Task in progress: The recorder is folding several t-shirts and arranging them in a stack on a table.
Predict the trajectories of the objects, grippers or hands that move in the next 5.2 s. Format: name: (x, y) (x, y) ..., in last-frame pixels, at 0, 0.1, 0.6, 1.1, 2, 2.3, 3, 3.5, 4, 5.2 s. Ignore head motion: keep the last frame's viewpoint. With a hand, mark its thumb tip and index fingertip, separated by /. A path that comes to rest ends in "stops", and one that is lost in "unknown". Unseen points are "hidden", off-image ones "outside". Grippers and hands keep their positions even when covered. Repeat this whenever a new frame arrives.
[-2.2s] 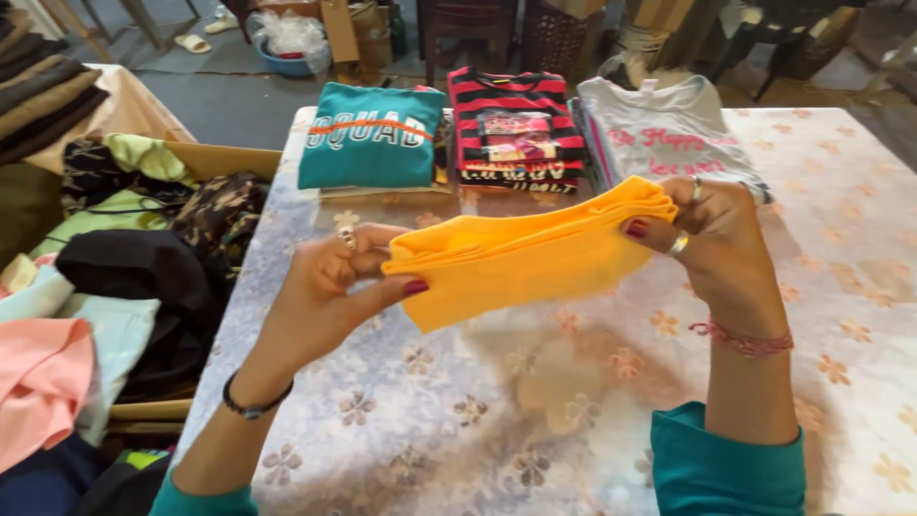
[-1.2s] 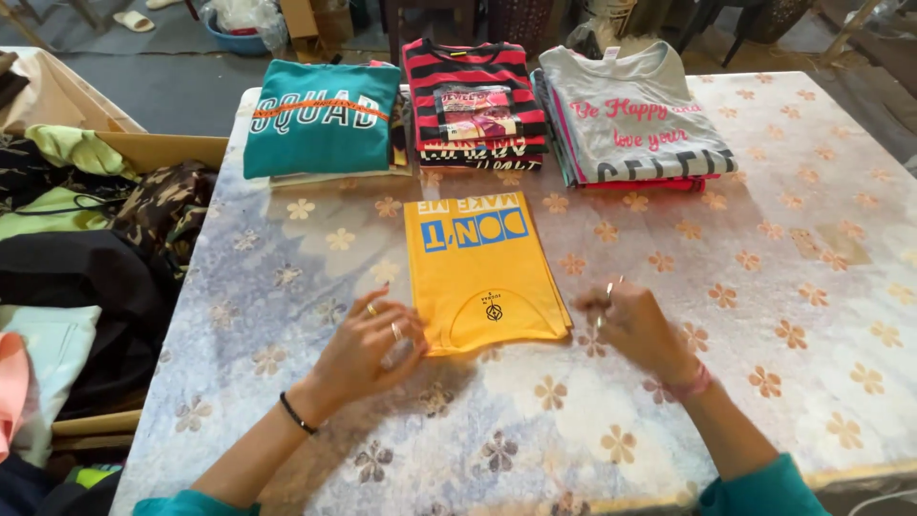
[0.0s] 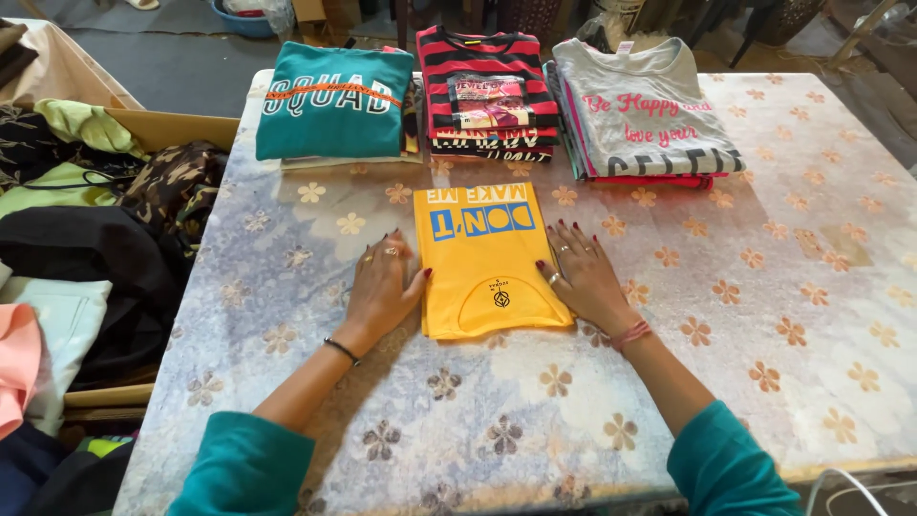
yellow printed t-shirt: (490, 259) (490, 259) (490, 259) (490, 259) (513, 261) (502, 236) (589, 277) (516, 260) (522, 248) (482, 48)
left hand: (424, 272)/(406, 250) (421, 284)/(410, 279) (435, 293)/(418, 294) (442, 268)/(418, 238) (543, 214)/(535, 186) (479, 174)/(458, 156) (615, 239)/(571, 215) (471, 222)/(455, 215) (486, 259)/(484, 197) (455, 114)/(424, 87)
right hand: (542, 266)/(552, 230) (543, 269)/(553, 243) (548, 268)/(564, 269) (553, 271)/(567, 264) (544, 282)/(548, 240) (574, 277)/(568, 262) (675, 205)/(623, 192) (560, 257)/(562, 232) (561, 259)/(564, 197) (536, 117)/(548, 93)

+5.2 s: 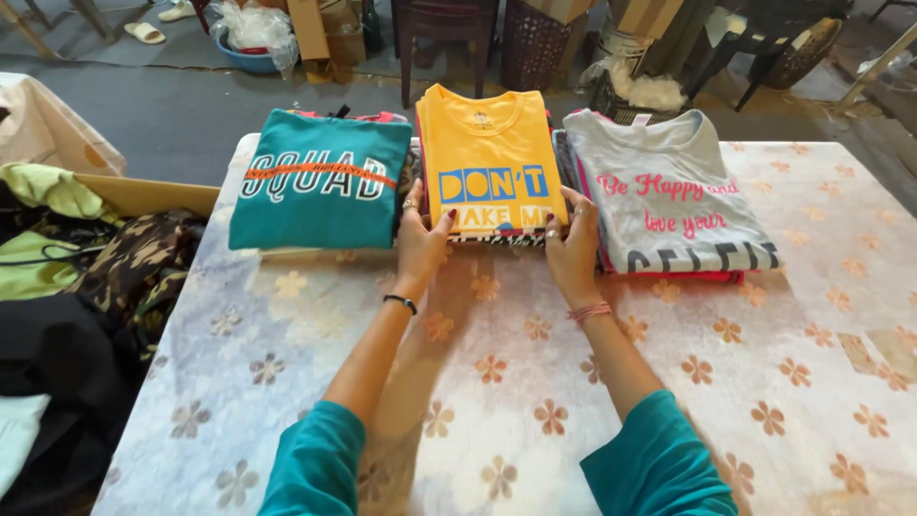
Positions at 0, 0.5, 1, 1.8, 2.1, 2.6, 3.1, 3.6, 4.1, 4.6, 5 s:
yellow printed t-shirt: (489, 162) (496, 211) stops
peach WOW t-shirt: outside outside outside (496, 515) outside outside outside outside (621, 489) (780, 447) outside
left hand: (454, 211)/(418, 178) (391, 286)/(388, 264) outside outside outside (447, 331)/(444, 308) (531, 397)/(516, 355) (351, 385)/(351, 349) (452, 485)/(467, 434) (504, 283)/(515, 293) outside/(266, 471)
right hand: (551, 217)/(565, 191) (523, 321)/(535, 281) (524, 363)/(522, 342) (555, 373)/(561, 341) (605, 367)/(602, 340) (693, 348)/(674, 343) (819, 388)/(817, 388) outside/(760, 494) (832, 351)/(816, 341) outside outside

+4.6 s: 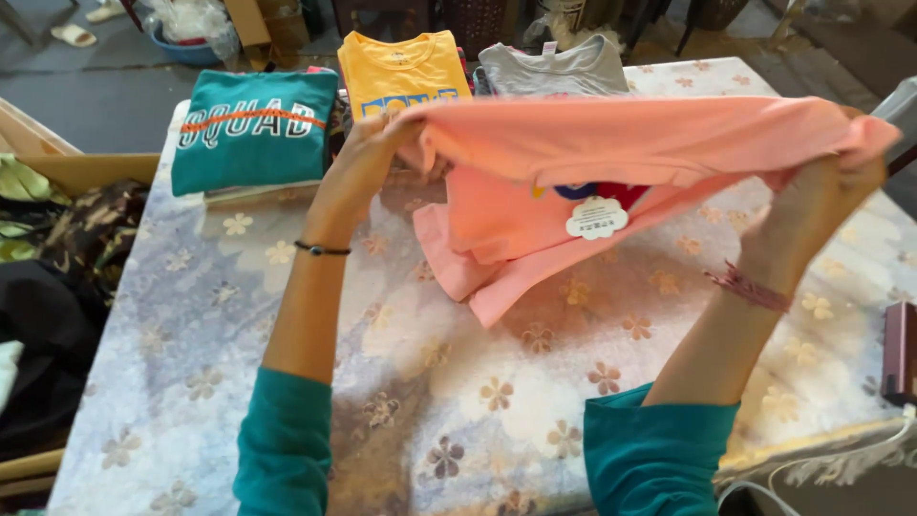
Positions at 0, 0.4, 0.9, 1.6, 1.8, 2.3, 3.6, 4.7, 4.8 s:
peach WOW t-shirt: (587, 179) (497, 268) (426, 277) (433, 266) (432, 259) (434, 263) (436, 258) (436, 261) (440, 268)
left hand: (416, 128)/(430, 142) (180, 168)/(245, 150) (340, 212)/(326, 215) (313, 212)/(295, 216) (299, 221)/(278, 221) (358, 274)/(340, 280) (271, 218)/(266, 219) (320, 225)/(313, 233) (341, 259)/(327, 270)
right hand: (819, 120)/(816, 133) (911, 67)/(861, 65) (557, 187)/(553, 194) (544, 202)/(546, 193) (551, 202)/(560, 193) (531, 254)/(516, 251) (587, 188)/(591, 194) (541, 204)/(543, 208) (544, 249)/(533, 250)

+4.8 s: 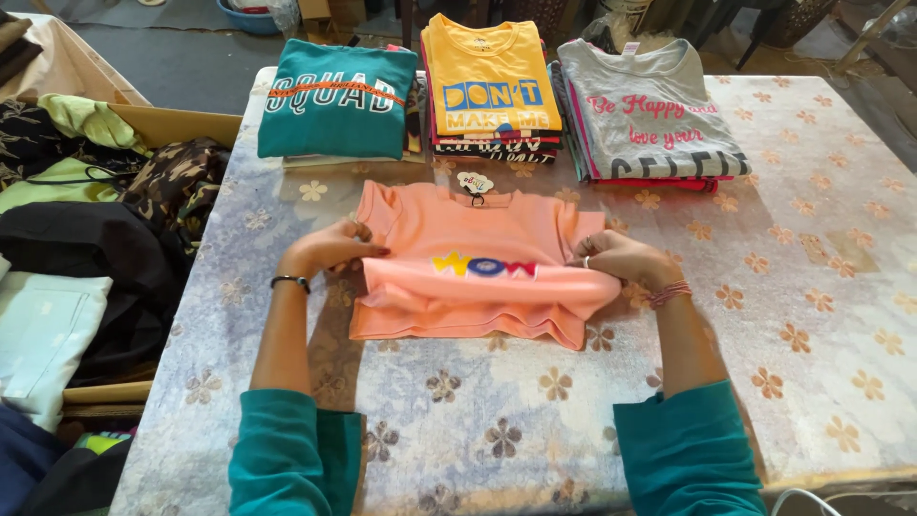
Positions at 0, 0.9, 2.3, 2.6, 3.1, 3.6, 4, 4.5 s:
peach WOW t-shirt: (480, 264) (482, 264) (347, 276) (333, 284) (361, 263) (486, 358) (450, 257) (455, 264)
left hand: (383, 240)/(367, 248) (390, 197)/(363, 164) (388, 87)/(417, 84) (272, 174)/(291, 166) (225, 161)/(240, 139) (166, 350)/(187, 337) (333, 172)/(342, 146) (450, 375)/(415, 327)
right hand: (588, 260)/(576, 260) (591, 222)/(594, 216) (507, 392)/(481, 351) (484, 211)/(498, 185) (535, 196)/(525, 179) (742, 231)/(728, 214) (623, 177)/(619, 152) (582, 262)/(605, 261)

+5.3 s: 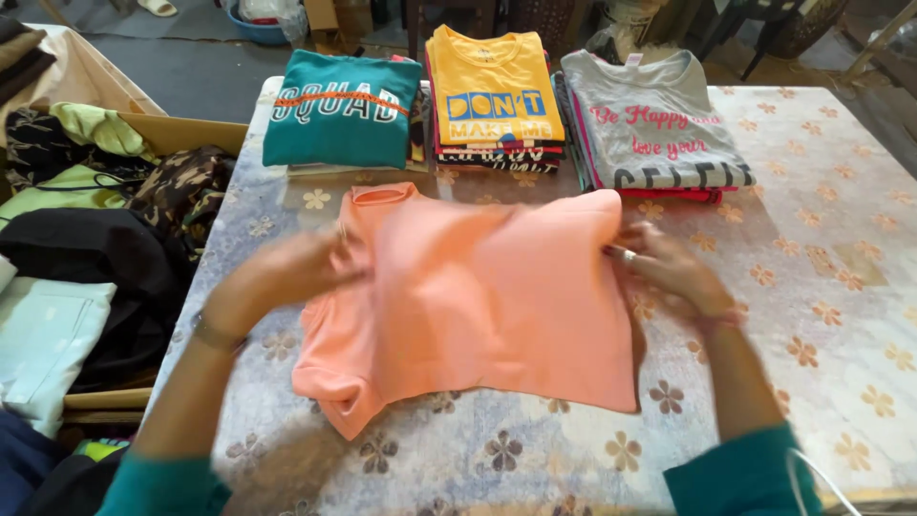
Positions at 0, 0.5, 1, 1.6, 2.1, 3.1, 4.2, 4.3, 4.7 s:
peach WOW t-shirt: (480, 301) (476, 293) (474, 286) (477, 277) (477, 279) (479, 280) (476, 278) stops
left hand: (366, 282)/(354, 248) (358, 195)/(346, 189) (345, 152)/(352, 156) (401, 183)/(355, 131) (441, 224)/(416, 189) (432, 223)/(402, 189) stops
right hand: (616, 255)/(614, 236) (571, 221)/(572, 223) (603, 199)/(598, 194) (610, 194)/(610, 197) (562, 220)/(575, 226) (601, 208)/(606, 210) (573, 233)/(592, 221) (570, 244)/(589, 219) (629, 201)/(642, 206)

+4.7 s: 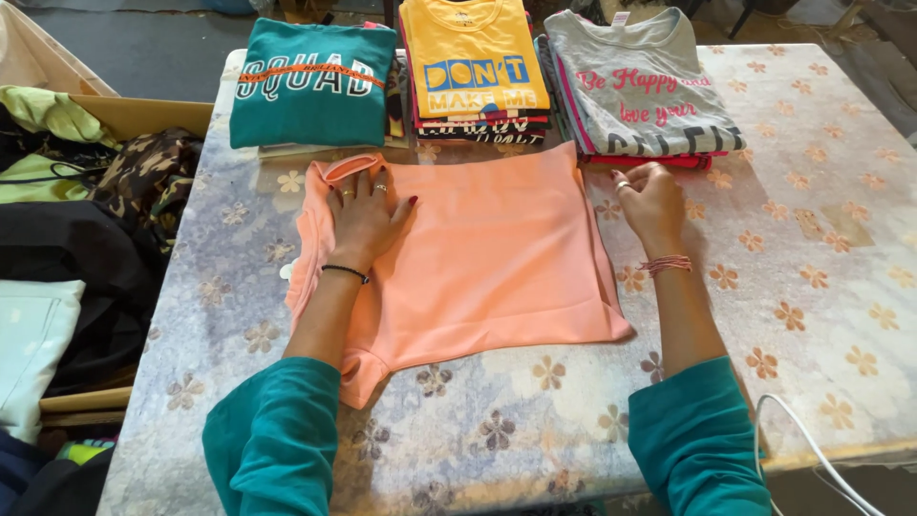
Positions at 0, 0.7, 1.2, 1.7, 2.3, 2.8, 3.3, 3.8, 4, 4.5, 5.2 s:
peach WOW t-shirt: (463, 254) (461, 256) (458, 260) (449, 265) (437, 265) (439, 260) (443, 267) (446, 264) (448, 279) (455, 275) (448, 264)
left hand: (414, 202)/(381, 168) (413, 203)/(380, 170) (395, 231)/(365, 191) (376, 312)/(355, 259) (389, 400)/(391, 353) (307, 363)/(315, 350) (305, 311)/(320, 306) (309, 313)/(311, 267) (305, 324)/(308, 292) (383, 263)/(370, 233) (401, 258)/(381, 207)
right hand: (617, 176)/(630, 180) (578, 205)/(582, 205) (586, 292)/(588, 248) (586, 331)/(570, 294) (613, 350)/(593, 324) (616, 325)/(605, 300) (611, 293)/(600, 291) (614, 285)/(606, 292) (601, 306)/(598, 299) (551, 224)/(575, 200) (581, 185)/(588, 184)

